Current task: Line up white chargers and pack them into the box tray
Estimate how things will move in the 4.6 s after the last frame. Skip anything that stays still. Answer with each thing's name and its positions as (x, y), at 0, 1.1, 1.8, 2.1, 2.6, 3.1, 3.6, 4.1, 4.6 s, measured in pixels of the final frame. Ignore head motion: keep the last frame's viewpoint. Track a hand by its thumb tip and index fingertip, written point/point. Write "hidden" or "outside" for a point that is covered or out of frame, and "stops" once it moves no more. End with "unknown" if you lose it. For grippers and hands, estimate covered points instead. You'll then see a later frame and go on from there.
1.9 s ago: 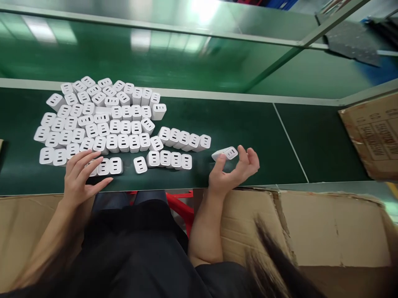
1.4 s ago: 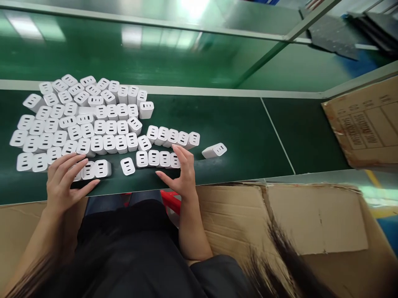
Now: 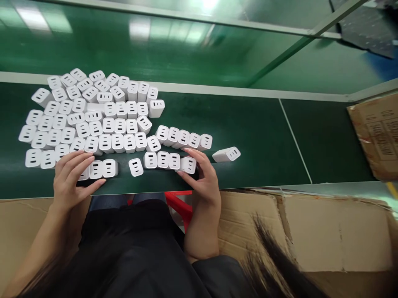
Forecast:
white charger shell: (227, 155) (227, 155) (227, 155) (227, 155) (227, 155) (227, 155) (223, 155) (225, 174) (222, 170)
white charger shell: (188, 165) hidden (191, 177) (191, 177) (191, 177) (191, 177) (191, 177) (217, 174) (214, 173)
white charger shell: (175, 161) hidden (179, 160) (180, 159) (216, 176) (206, 173) (204, 173) stops
white charger shell: (163, 160) (161, 164) (158, 165) (160, 163) (180, 185) (187, 179) (193, 174) (193, 173) (189, 172)
left hand: (103, 174)/(95, 158) (106, 178)/(97, 164) (157, 172)/(158, 154) (160, 169)/(162, 155) (181, 193)/(187, 172) (201, 180)/(204, 161) (206, 185)/(213, 158) (201, 179)/(208, 155) (169, 202)/(180, 199)
right hand: (182, 171)/(189, 151) (154, 172)/(148, 161) (174, 173)/(184, 154) (179, 170)/(181, 156) (202, 170)/(210, 157) (211, 170)/(206, 161) (231, 157)/(231, 146) (223, 174)/(216, 163) (195, 182)/(206, 165)

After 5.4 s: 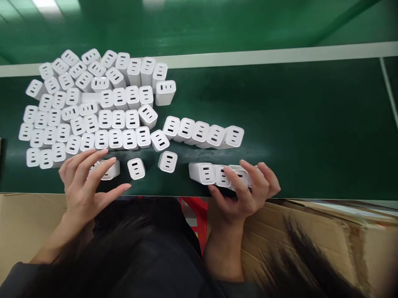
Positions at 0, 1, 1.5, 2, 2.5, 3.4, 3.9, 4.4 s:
white charger shell: (238, 175) (249, 177) stops
white charger shell: (167, 161) (149, 165) (136, 171) (138, 175) (138, 178) (135, 179) (137, 176) (136, 174)
white charger shell: (136, 168) (128, 169) (120, 173) (122, 172) (123, 175) stops
three white charger shells: (99, 170) (98, 167) (100, 172) (102, 173) (100, 177) (105, 179) stops
left hand: (126, 180)/(116, 159) (81, 186)/(66, 176) (97, 188)/(72, 166) (103, 183)/(95, 162) (107, 189)/(96, 166) (120, 185)/(121, 163) stops
right hand: (208, 182)/(222, 168) (137, 187)/(123, 176) (129, 186)/(117, 172) (126, 180)/(117, 163) (123, 185)/(119, 164) (127, 187)/(119, 166) (137, 184)/(130, 167) (136, 188)/(128, 181)

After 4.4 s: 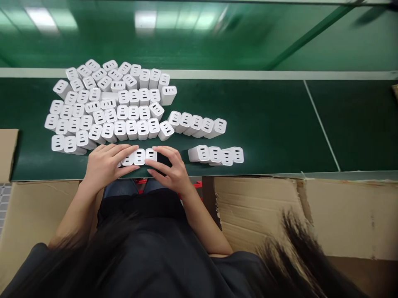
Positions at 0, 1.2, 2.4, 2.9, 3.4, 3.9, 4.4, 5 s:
white charger shell: (200, 153) (206, 151) (267, 73) (255, 80) stops
left hand: (137, 164)/(138, 147) (133, 158)/(138, 142) (135, 163)/(137, 147) (139, 166)/(136, 144) (121, 173)/(107, 144) (119, 170)/(107, 144) (118, 170)/(109, 144) (118, 170)/(110, 145)
right hand: (151, 168)/(145, 160) (192, 150)/(212, 138) (256, 76)/(269, 73) (274, 67)/(311, 58) (223, 110)/(235, 70) (139, 171)/(138, 141) (140, 166)/(135, 146) (141, 166)/(135, 147)

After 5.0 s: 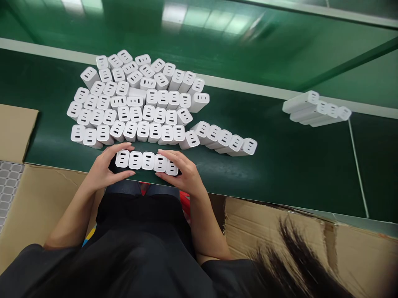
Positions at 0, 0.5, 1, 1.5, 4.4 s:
white charger shell: (172, 166) (172, 167) (170, 167) outside hidden
white charger shell: (160, 163) (160, 163) (159, 163) outside hidden
left hand: (133, 171)/(130, 144) (133, 171)/(130, 144) (131, 172)/(127, 144) (130, 169)/(126, 145) (128, 163)/(128, 143)
right hand: (158, 172)/(158, 152) (157, 173)/(157, 152) (156, 172)/(155, 154) outside (320, 97)/(324, 79)

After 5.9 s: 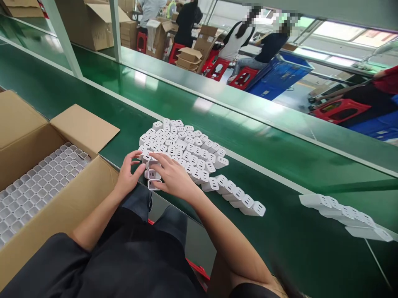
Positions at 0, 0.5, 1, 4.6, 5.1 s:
three white charger shells: (152, 173) (154, 176) (125, 173) (89, 164) (85, 165)
left hand: (145, 163)/(143, 153) (155, 182)/(153, 167) (129, 177)/(126, 167) (89, 166)/(86, 170) (88, 161)/(85, 164)
right hand: (154, 179)/(149, 170) (163, 176)/(156, 165) (173, 185)/(164, 174) unknown

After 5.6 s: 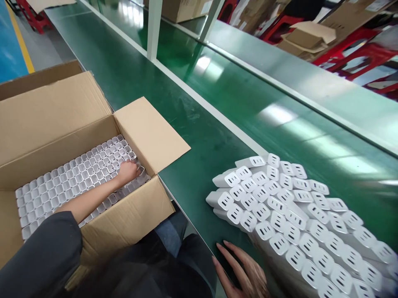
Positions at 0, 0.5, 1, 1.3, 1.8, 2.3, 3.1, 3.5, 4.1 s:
three white charger shells: (137, 169) (137, 167) (136, 162) (135, 159) hidden hidden hidden hidden hidden
small bunch of white charger shells: (235, 214) (235, 214) (235, 214) (235, 214) (235, 214) (249, 221) (222, 211) (222, 212) (207, 198)
left hand: (139, 170)/(135, 171) (138, 167)/(133, 170) (135, 166)/(134, 167) (135, 164)/(133, 163) (168, 174)/(170, 168) (229, 217)/(236, 206) (216, 226)/(244, 212) (220, 221)/(254, 219) (206, 213)/(225, 192)

